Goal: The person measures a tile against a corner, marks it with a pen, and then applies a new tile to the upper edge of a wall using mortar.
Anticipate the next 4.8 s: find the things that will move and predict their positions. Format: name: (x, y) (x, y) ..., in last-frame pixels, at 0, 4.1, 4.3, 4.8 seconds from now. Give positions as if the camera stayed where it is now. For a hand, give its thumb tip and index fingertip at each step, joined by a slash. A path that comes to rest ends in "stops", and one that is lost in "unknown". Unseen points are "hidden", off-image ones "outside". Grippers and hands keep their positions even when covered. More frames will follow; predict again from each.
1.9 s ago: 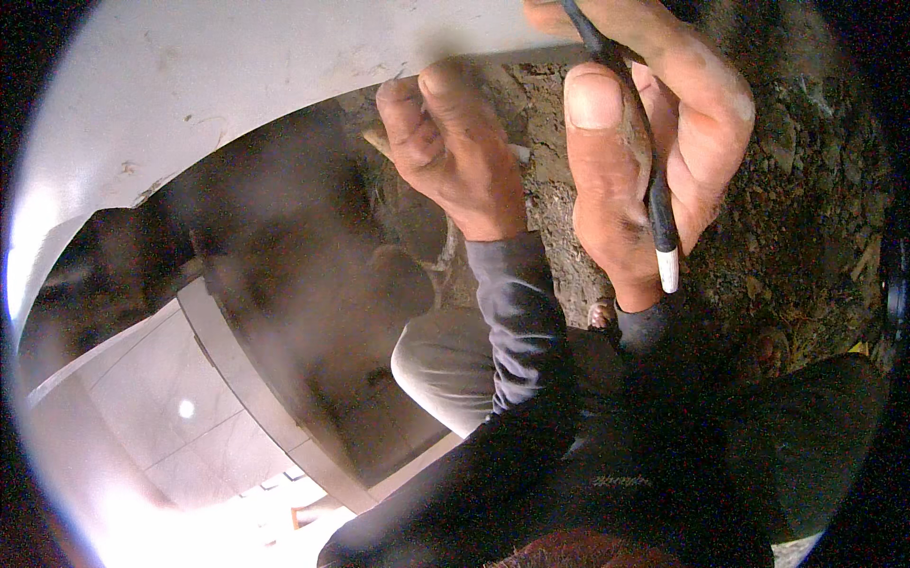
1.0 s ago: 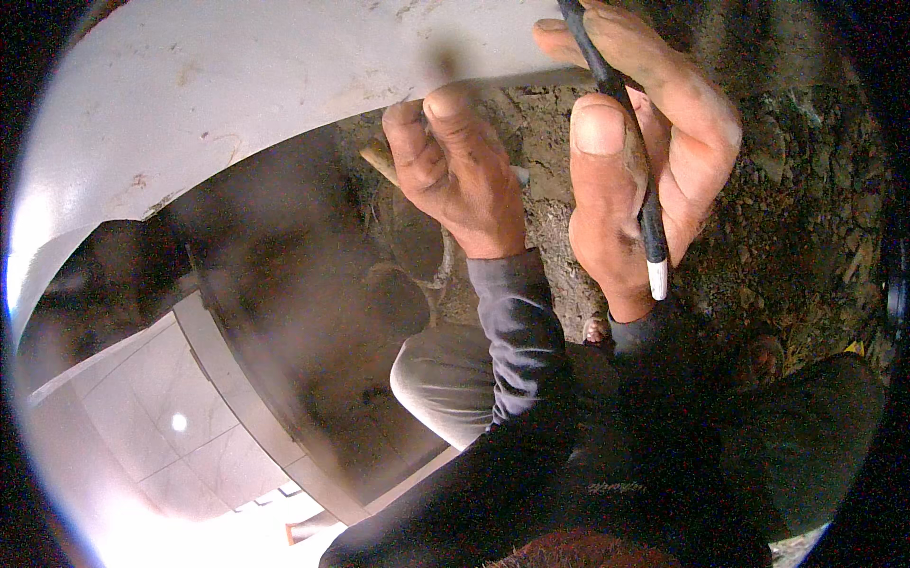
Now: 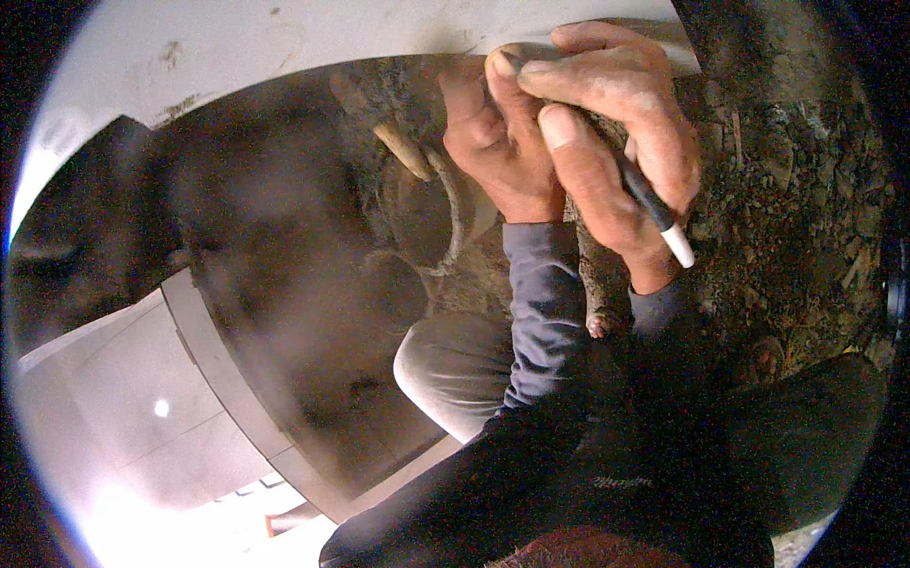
left hand: (482, 80)/(483, 57) outside outside (625, 30)/(613, 10)

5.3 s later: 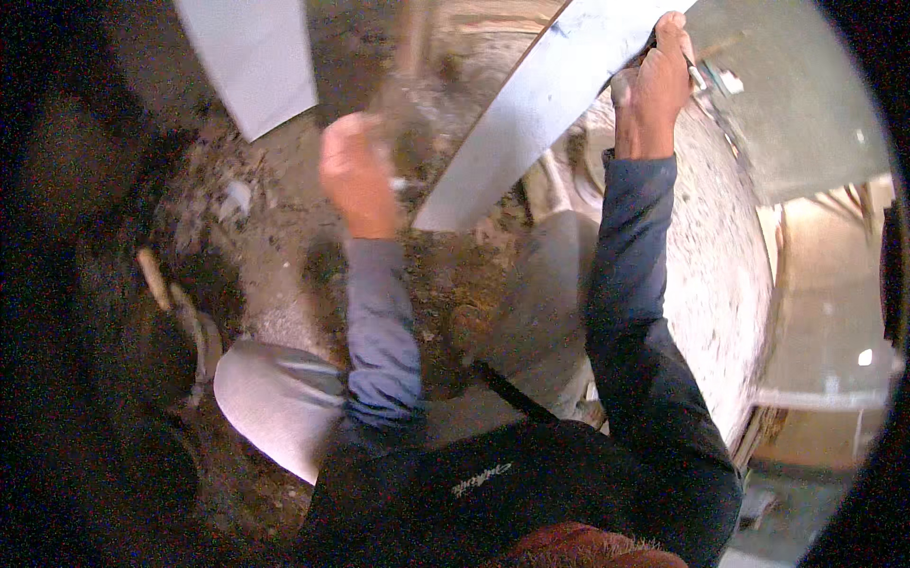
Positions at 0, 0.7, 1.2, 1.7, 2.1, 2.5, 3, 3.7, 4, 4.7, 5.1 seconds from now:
black pen with white end: (691, 68) hidden hidden (536, 212) (453, 197) (445, 207) hidden hidden hidden hidden hidden
long white tile strip: (540, 102) (640, 285) (638, 288) (638, 288) (638, 288) (638, 288) (638, 288) hidden hidden hidden hidden
left hand: (358, 121)/(361, 124) (356, 201)/(370, 208) (374, 227)/(386, 240) (428, 214)/(427, 212) (409, 195)/(410, 197) (418, 201)/(413, 203) (360, 224)/(358, 214) (358, 246)/(348, 250) (225, 300)/(209, 277) unknown
right hand: (672, 22)/(656, 14) (675, 304)/(667, 307) (668, 316)/(660, 322) (535, 236)/(536, 219) (480, 213)/(474, 192) (472, 218)/(461, 202) (493, 263)/(488, 244) (601, 235)/(603, 226) (505, 184)/(499, 174) (487, 247)/(477, 246) (306, 301)/(287, 291)

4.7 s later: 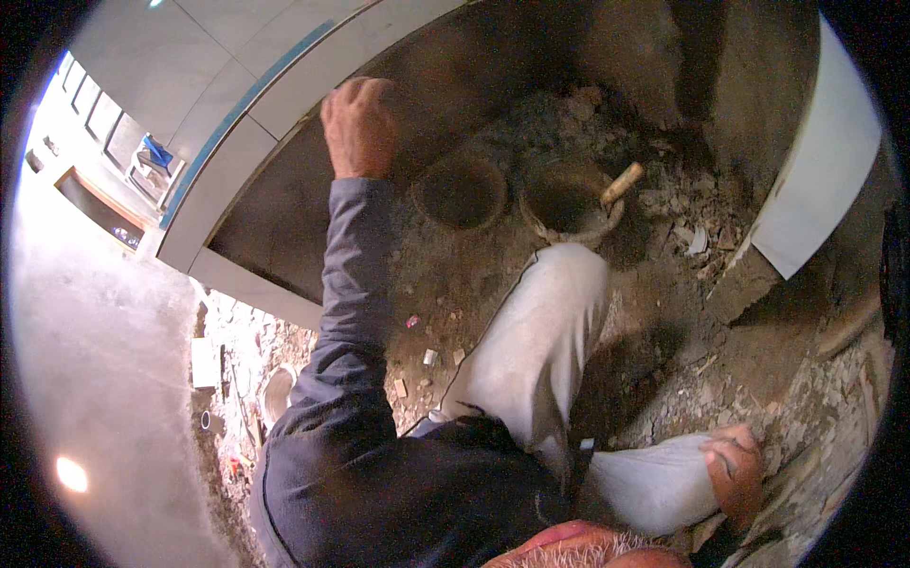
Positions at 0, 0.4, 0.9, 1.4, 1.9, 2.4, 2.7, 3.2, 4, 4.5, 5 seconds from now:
small rectangular tile piece: hidden hidden hidden (407, 5) outside (498, 20) (536, 7) (549, 9) outside outside outside
left hand: (377, 102)/(386, 84) (311, 58)/(294, 56) (303, 65)/(287, 62) (313, 68)/(295, 63) (306, 76)/(291, 61) (315, 62)/(302, 52) (340, 56)/(329, 29) (345, 50)/(329, 29) stops
right hand: (713, 459)/(710, 453) (679, 315)/(682, 299) outside (375, 9)/outside outside outside/(487, 24) outside/(528, 2) outside outside outside outside

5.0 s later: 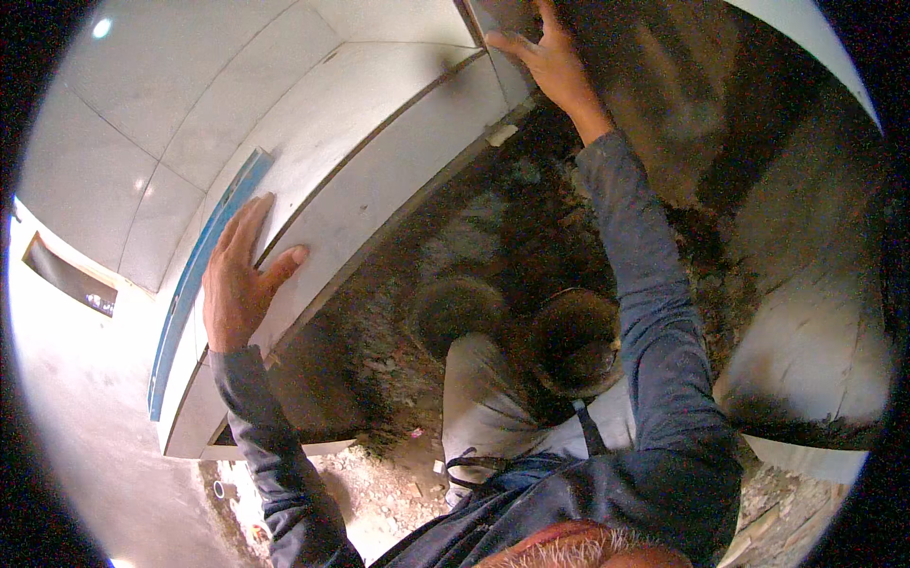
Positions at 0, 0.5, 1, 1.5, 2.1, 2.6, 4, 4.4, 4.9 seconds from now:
small rectangular tile piece: (506, 40) (504, 40) (511, 51) (515, 61) (513, 61) (505, 50) (523, 6) (526, 5) (508, 48)
left hand: (303, 255)/(264, 200) (299, 259)/(263, 199) (292, 268)/(257, 205) (287, 264)/(256, 204) (290, 273)/(256, 208) (291, 272)/(258, 206) (301, 246)/(268, 194) (303, 239)/(269, 189) (295, 244)/(260, 194)
right hand: (486, 36)/outside (485, 34)/outside (493, 30)/outside (497, 27)/outside (493, 26)/outside (493, 32)/outside (505, 27)/outside (506, 22)/outside (486, 25)/outside

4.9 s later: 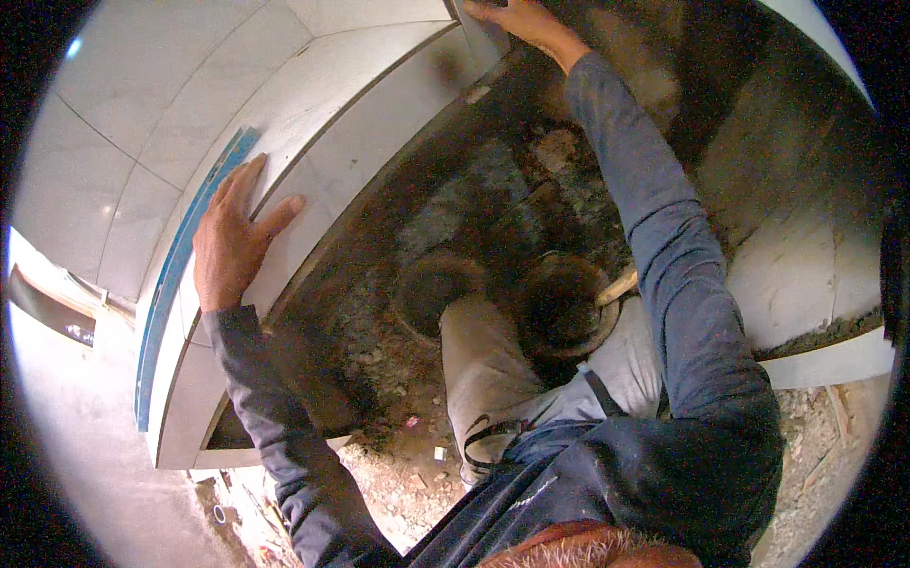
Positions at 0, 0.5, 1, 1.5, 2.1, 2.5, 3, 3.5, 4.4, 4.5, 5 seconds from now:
small rectangular tile piece: (483, 28) (492, 26) (490, 23) (483, 35) (488, 40) (492, 38) (473, 0) outside (489, 24) (501, 31) outside
left hand: (295, 203)/(257, 159) (303, 202)/(265, 156) (303, 201)/(264, 156) (304, 204)/(257, 159) (300, 210)/(254, 160) (284, 217)/(255, 164) (293, 228)/(247, 171) (291, 221)/(252, 165) (288, 232)/(250, 165) (303, 226)/(261, 163) (325, 206)/(284, 133)
right hand: (467, 7)/outside (476, 6)/outside (475, 7)/outside (475, 29)/outside (480, 21)/outside (487, 22)/outside (477, 25)/outside (458, 19)/outside (486, 19)/outside (495, 22)/outside (535, 19)/outside

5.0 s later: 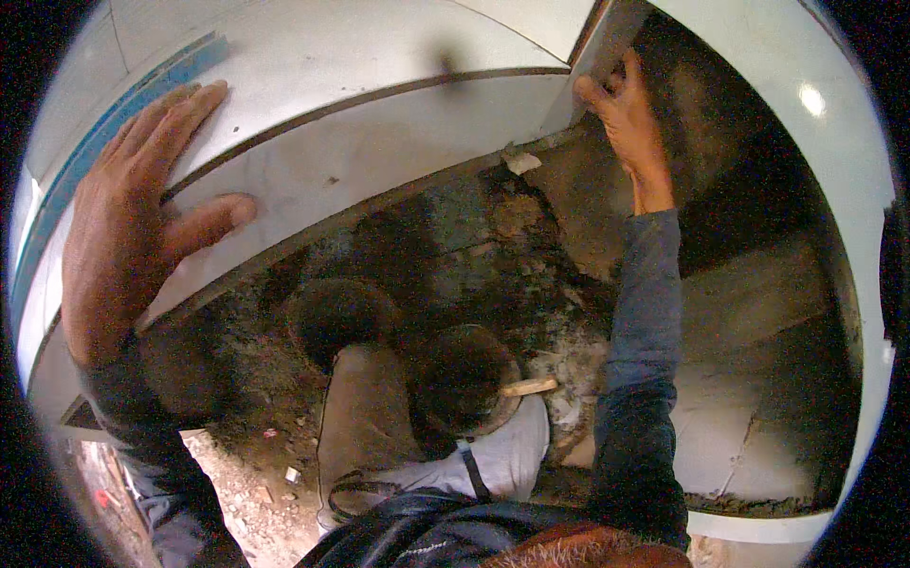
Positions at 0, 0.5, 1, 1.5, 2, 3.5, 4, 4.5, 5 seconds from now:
small rectangular tile piece: (600, 50) (626, 50) (588, 69) (523, 86) (540, 98) (595, 49) (562, 89) (546, 70) (522, 66)
left hand: (219, 209)/(209, 90) (211, 209)/(200, 86) (220, 193)/(213, 93) (532, 6)/outside outside (567, 50)/outside (578, 38)/outside (540, 32)/outside (469, 24)/(507, 3)
right hand: (568, 81)/(611, 43) (588, 76)/(638, 50) (566, 80)/(619, 47) (528, 56)/(578, 38) (570, 54)/(606, 43) (576, 66)/(610, 41) (576, 61)/(599, 39) (556, 55)/(589, 43) (517, 78)/(530, 48)

